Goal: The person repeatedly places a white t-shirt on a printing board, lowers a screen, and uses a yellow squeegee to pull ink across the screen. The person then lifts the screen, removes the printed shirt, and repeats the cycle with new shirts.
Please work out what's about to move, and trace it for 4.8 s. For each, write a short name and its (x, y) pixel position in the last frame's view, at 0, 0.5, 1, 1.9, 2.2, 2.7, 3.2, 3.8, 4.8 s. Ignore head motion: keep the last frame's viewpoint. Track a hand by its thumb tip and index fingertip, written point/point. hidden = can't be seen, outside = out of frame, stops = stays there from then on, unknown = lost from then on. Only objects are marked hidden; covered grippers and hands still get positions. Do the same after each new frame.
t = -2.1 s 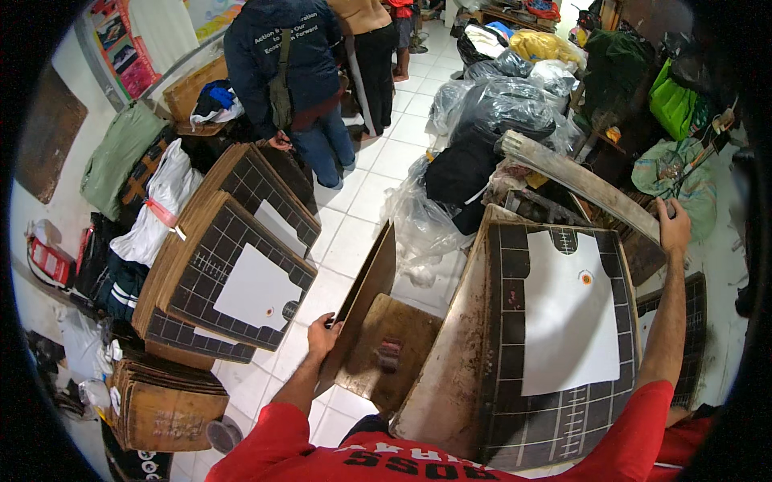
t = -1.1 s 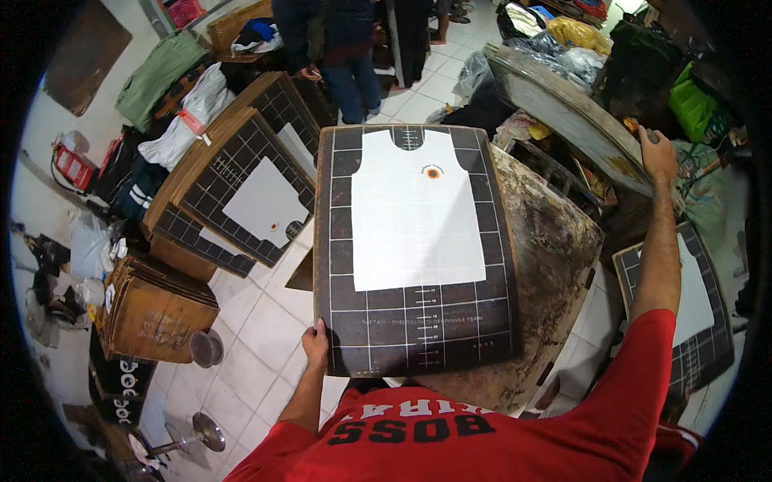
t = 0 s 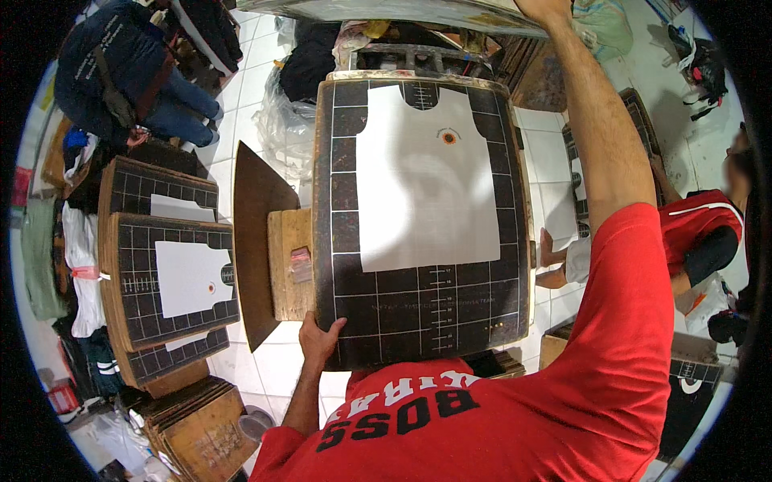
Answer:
screen printing frame: (398, 10) (406, 8) (411, 77) (402, 120) (401, 123) (401, 118) (398, 117) (375, 56) (444, 13)
wooden squeegee with yellow ink: (513, 15) (502, 52) (488, 92) (451, 143) (448, 127) (458, 144) (455, 129) (523, 60) hidden
black grid board with white shirt panel and red and blue dots: (255, 239) (255, 239) (255, 239) (255, 239) (255, 239) (255, 239) (255, 239) hidden (361, 212)
left hand: (344, 319)/(319, 317) (341, 315)/(309, 307) (274, 139)/(290, 126) (371, 200)/(349, 176) (368, 203)/(350, 176) (367, 195)/(351, 178) (368, 197)/(352, 178) (307, 124)/(262, 91) (346, 330)/(360, 290)
right hand: outside outside (476, 89)/(492, 89) (459, 143)/(454, 133) (459, 132)/(455, 123) (471, 150)/(466, 137) (462, 136)/(461, 124) (500, 54)/(520, 50) outside

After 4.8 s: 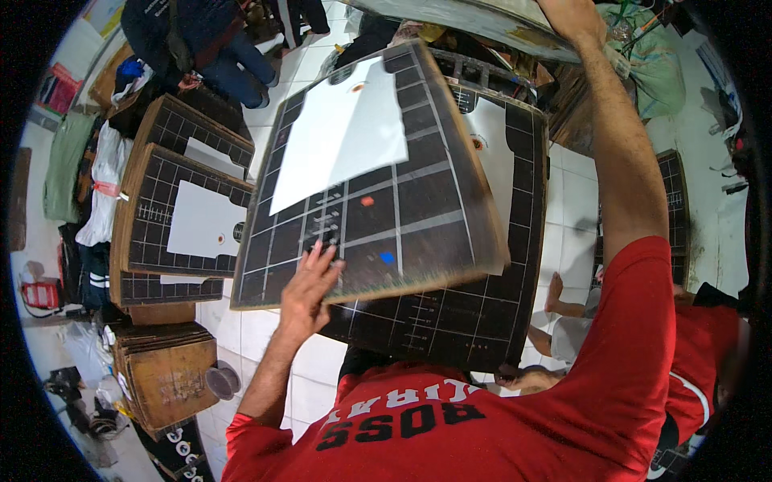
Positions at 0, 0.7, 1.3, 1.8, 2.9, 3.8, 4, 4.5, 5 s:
screen printing frame: (482, 22) (476, 14) (516, 38) hidden hidden (437, 128) stops
wooden squeegee with yellow ink: hidden outside hidden hidden hidden (484, 133) (479, 152) (478, 159) (482, 168)
black grid board with white shirt panel and red and blue dots: (362, 187) (359, 209) (394, 213) (429, 227) (432, 225) (437, 211) stops
left hand: (319, 297)/(340, 259) (318, 321)/(300, 295) (281, 250)/(272, 258) (325, 277)/(308, 273) (323, 264)/(297, 235) (391, 193)/(378, 158) (383, 196)/(378, 161) (381, 191)/(381, 158) (383, 182)/(381, 161)
right hand: outside outside outside outside outside (490, 139)/(486, 126) (483, 159)/(483, 148) (486, 168)/(484, 155) (491, 176)/(488, 159)

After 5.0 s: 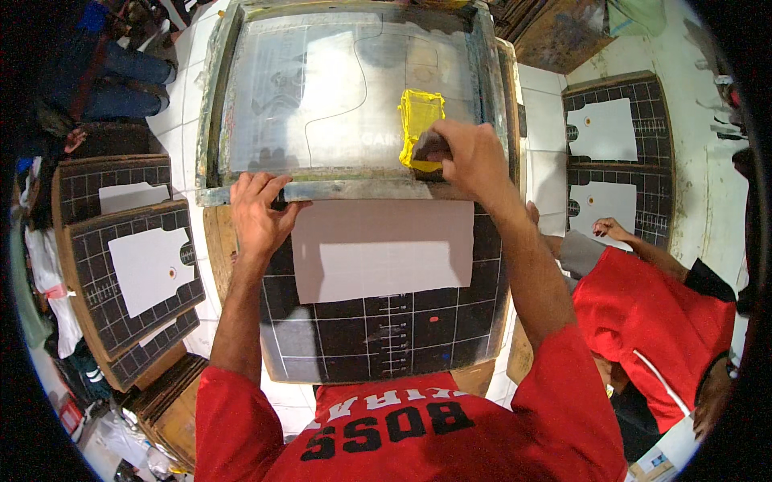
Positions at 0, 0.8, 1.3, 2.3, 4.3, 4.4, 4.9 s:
screen printing frame: (350, 99) (361, 74) outside (339, 70) (220, 120) (226, 121) (296, 135)
wooden squeegee with yellow ink: (429, 147) (467, 142) (447, 136) (414, 128) (395, 206) stops
left hand: (301, 202)/(287, 177) (282, 190)/(249, 145) outside/(191, 475) (263, 142)/(298, 141) (236, 255)/(234, 257) (243, 249)/(241, 250) (260, 235)/(271, 228)
right hand: (445, 156)/(437, 134) (434, 147)/(478, 122) unknown

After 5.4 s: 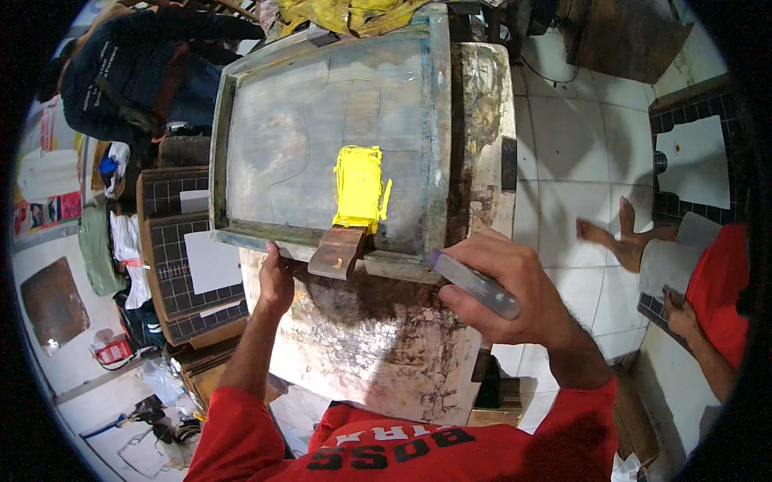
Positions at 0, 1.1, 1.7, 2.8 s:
screen printing frame: (332, 145) (284, 136) (275, 130) (316, 117)
metal ink spatula: (474, 284) (483, 189) (444, 197) hidden
left hand: (267, 243)/(293, 241) (240, 251)/(264, 244) (243, 245)/(259, 244) (247, 233)/(271, 231)
right hand: (445, 298)/(450, 264) (483, 195)/(488, 184) (443, 208)/(448, 191) (563, 360)/(552, 358)

